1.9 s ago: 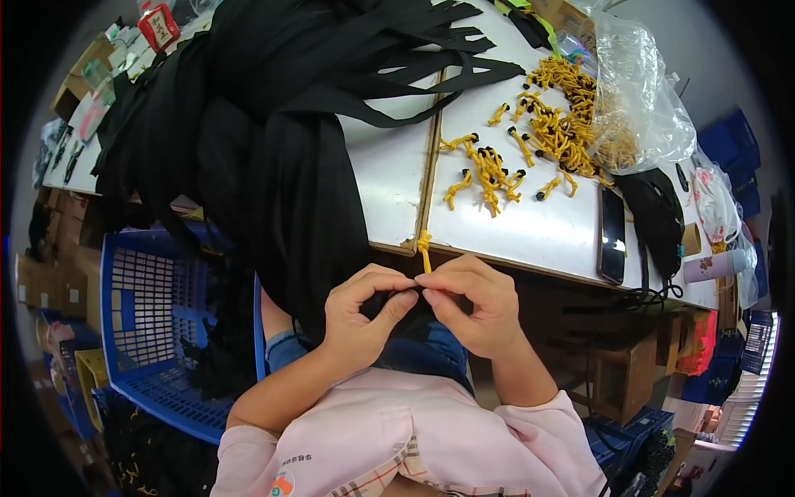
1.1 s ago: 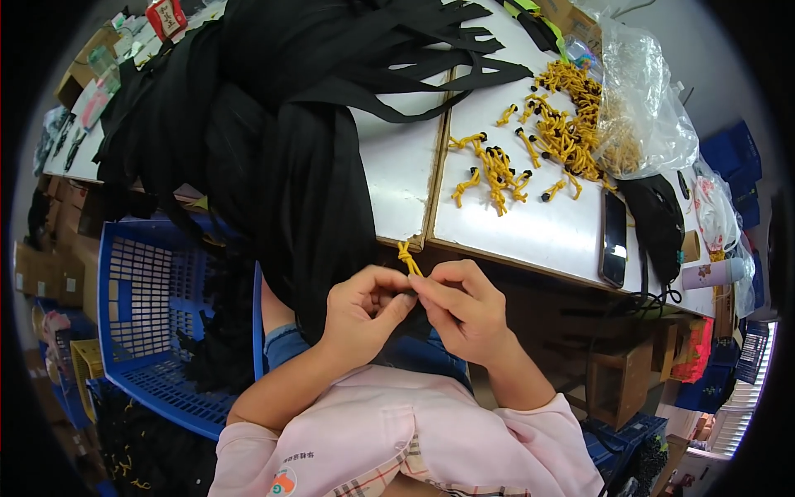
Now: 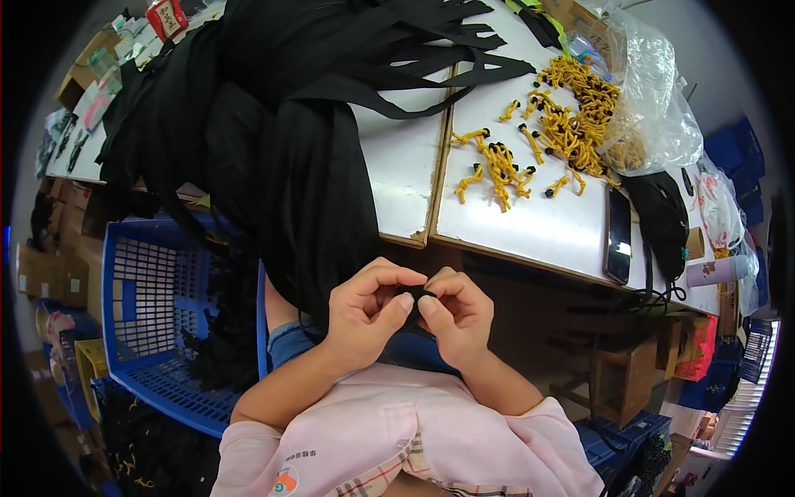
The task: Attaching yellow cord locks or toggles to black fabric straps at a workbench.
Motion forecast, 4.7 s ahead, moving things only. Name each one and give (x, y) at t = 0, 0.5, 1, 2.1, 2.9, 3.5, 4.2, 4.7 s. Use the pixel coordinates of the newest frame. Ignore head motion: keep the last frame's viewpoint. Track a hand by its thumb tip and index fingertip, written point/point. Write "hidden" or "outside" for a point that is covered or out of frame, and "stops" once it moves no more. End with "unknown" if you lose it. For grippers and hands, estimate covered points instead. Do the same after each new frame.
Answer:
yellow cord toggle: (556, 186) (556, 186) (556, 186) (556, 186) (556, 186) (442, 249) (429, 274) (424, 266)
black fabric strap: (415, 299) (417, 314) (409, 327) hidden hidden hidden hidden hidden
left hand: (411, 303)/(418, 283) (418, 317)/(423, 298) (403, 305)/(402, 299) (442, 317)/(431, 310) (434, 301)/(433, 291) (436, 296)/(436, 283) (419, 297)/(425, 273) (417, 302)/(427, 279)
right hand: (426, 297)/(428, 301) (419, 314)/(427, 307) (395, 358)/(408, 339) (450, 294)/(449, 287) (477, 255)/(476, 260) (449, 291)/(460, 275) (445, 298)/(445, 297) (427, 310)/(432, 313)

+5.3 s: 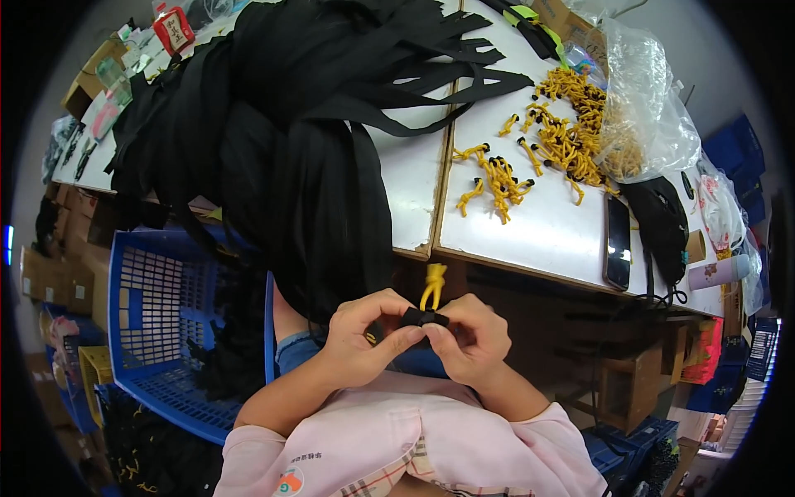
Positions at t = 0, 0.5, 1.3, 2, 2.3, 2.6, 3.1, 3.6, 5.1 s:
yellow cord toggle: (432, 288) (425, 297) (421, 300) (342, 341) (359, 306) stops
black fabric strap: (422, 318) (400, 329) (402, 330) (352, 344) hidden hidden hidden hidden hidden
large bundle of black fabric straps: (286, 114) (286, 114) (286, 114) (286, 114) (300, 96) (305, 86) (289, 81) (300, 57) (241, 85)
left hand: (417, 333)/(415, 314) (412, 335)/(417, 321) (407, 334)/(412, 318) (338, 390)/(328, 395) (277, 115)/(277, 99) (298, 63)/(306, 40) (285, 42)/(300, 19) (315, 20)/outside (682, 94)/(688, 70)
right hand: (428, 328)/(434, 319) (422, 327)/(427, 314) (423, 327)/(428, 316) (365, 388)/(360, 372) (351, 167)/(366, 152) (338, 51)/(321, 76) (358, 50)/(350, 51) outside (703, 92)/(671, 52)

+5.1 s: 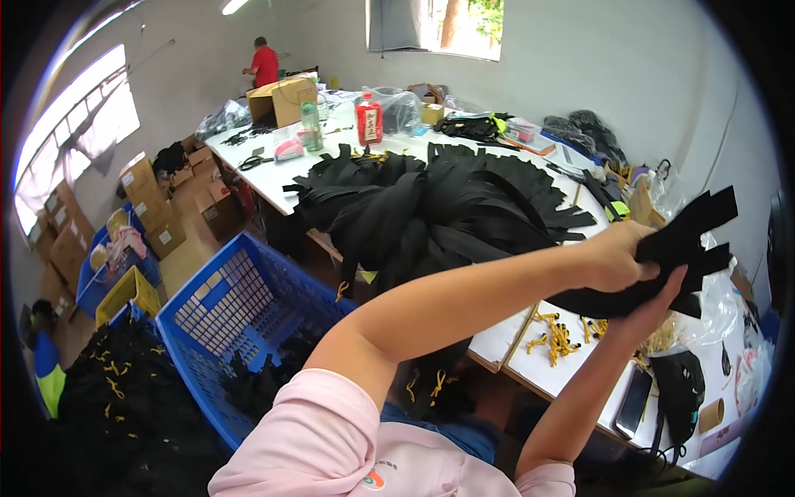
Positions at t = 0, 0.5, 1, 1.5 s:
large bundle of black fabric straps: (441, 217) (421, 218) (436, 226) (463, 203)
left hand: (655, 276)/(667, 260) (677, 282)/(664, 284) (620, 329)/(642, 279) (433, 146)/(428, 121)
right hand: (685, 270)/(676, 247) (676, 302)/(666, 272) (674, 314)/(674, 291) (626, 307)/(649, 255)

